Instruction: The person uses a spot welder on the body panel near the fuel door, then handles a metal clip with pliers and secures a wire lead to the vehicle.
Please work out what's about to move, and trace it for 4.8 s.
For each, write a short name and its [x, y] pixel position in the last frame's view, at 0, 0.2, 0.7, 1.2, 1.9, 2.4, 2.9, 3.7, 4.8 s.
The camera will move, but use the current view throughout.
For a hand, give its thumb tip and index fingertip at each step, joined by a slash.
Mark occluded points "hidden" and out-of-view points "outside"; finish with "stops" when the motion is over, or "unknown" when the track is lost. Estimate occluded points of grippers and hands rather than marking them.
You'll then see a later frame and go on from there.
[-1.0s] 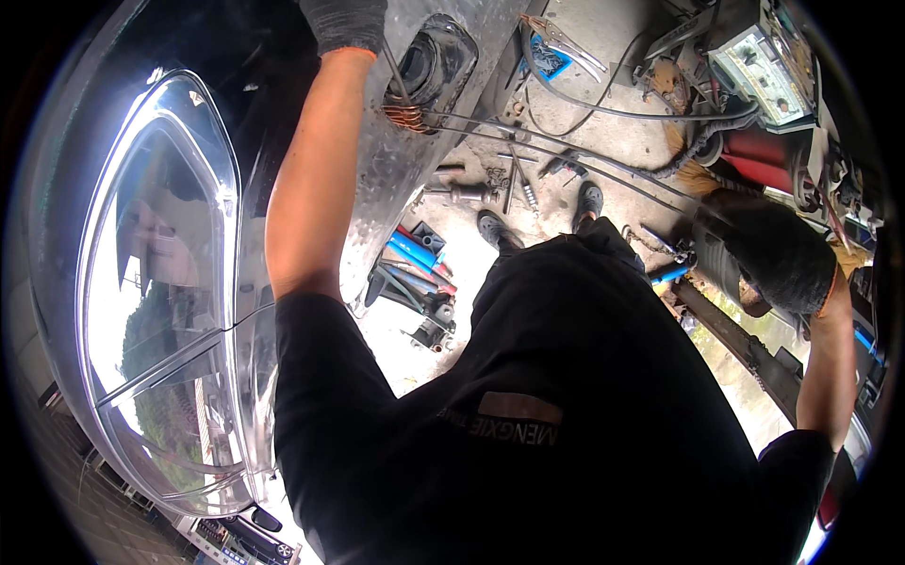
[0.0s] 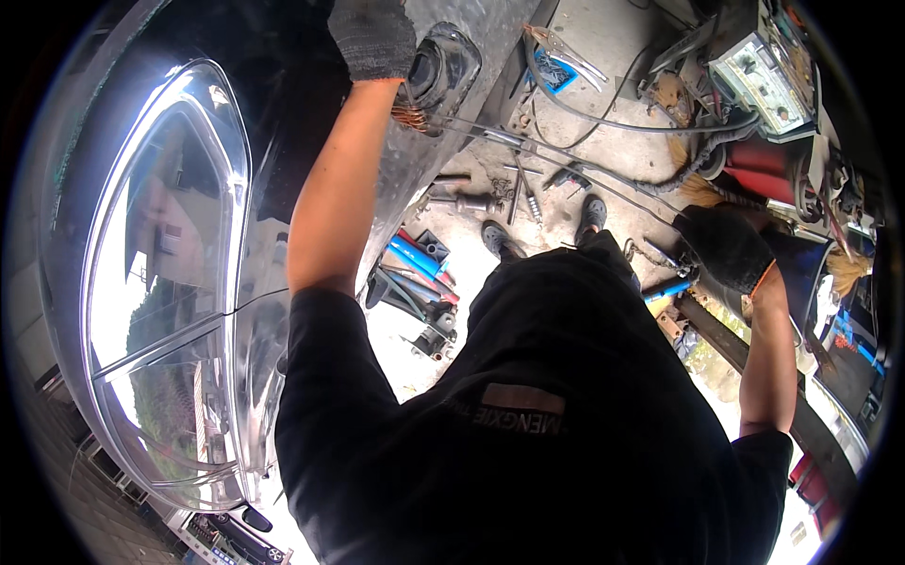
long wire loop puller: [622, 186] [624, 179] [625, 152] [530, 86] [528, 87] [599, 134] [632, 200] [638, 229] [543, 161]
bent steel rod: [376, 26] [373, 15] [410, 125] stops
dark-handled hammer: hidden hidden hidden hidden hidden [681, 252] [660, 361] [745, 343] [748, 273]
left hand: outside [389, 30]/[388, 26] [482, 140]/[505, 140] [507, 105]/[516, 92] [518, 96]/[523, 82] [525, 110]/[557, 108] [582, 150]/[607, 153] [611, 191]/[640, 201] [491, 88]/[491, 99]
right hand: [700, 244]/[682, 221] [699, 228]/[681, 205] [712, 175]/[706, 169] [545, 185]/[539, 173] [512, 177]/[510, 179] [673, 250]/[653, 249] [674, 390]/[669, 359] [732, 386]/[746, 360] [768, 360]/[786, 334]

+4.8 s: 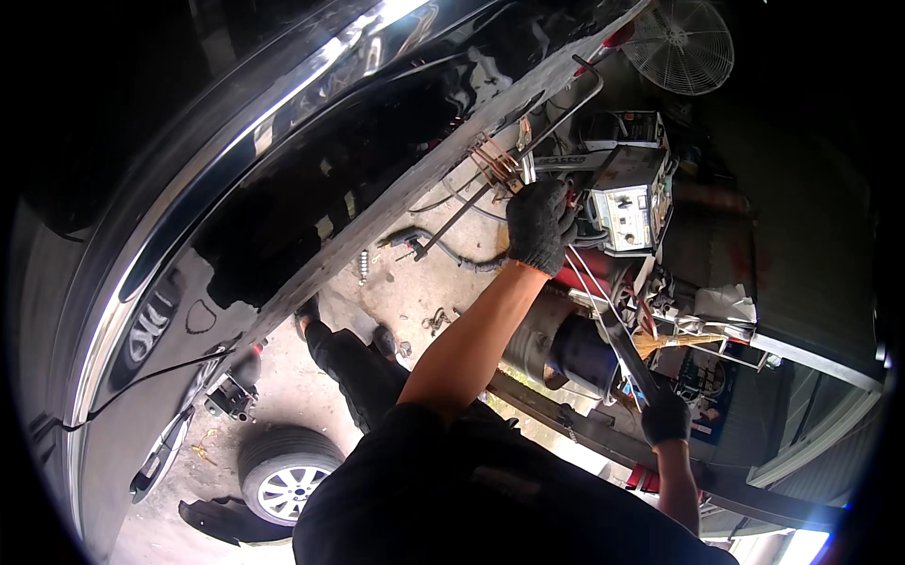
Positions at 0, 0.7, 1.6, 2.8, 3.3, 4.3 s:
long wire loop puller: [580, 268] [601, 274] [583, 270] [460, 218] [444, 249] [347, 157]
dark-handled hammer: [629, 356] [687, 419] [662, 383] [548, 272] [561, 286] [438, 225]
left hand: [556, 180]/[553, 190] [566, 183]/[561, 199] [556, 187]/[557, 205] [545, 236]/[544, 232] [505, 234]/[517, 251] [377, 258]/[370, 253]
right hand: [649, 407]/[659, 391] [692, 458]/[698, 457] [666, 428]/[669, 424] [584, 291]/[588, 290] [571, 322]/[575, 316] [451, 245]/[452, 245]

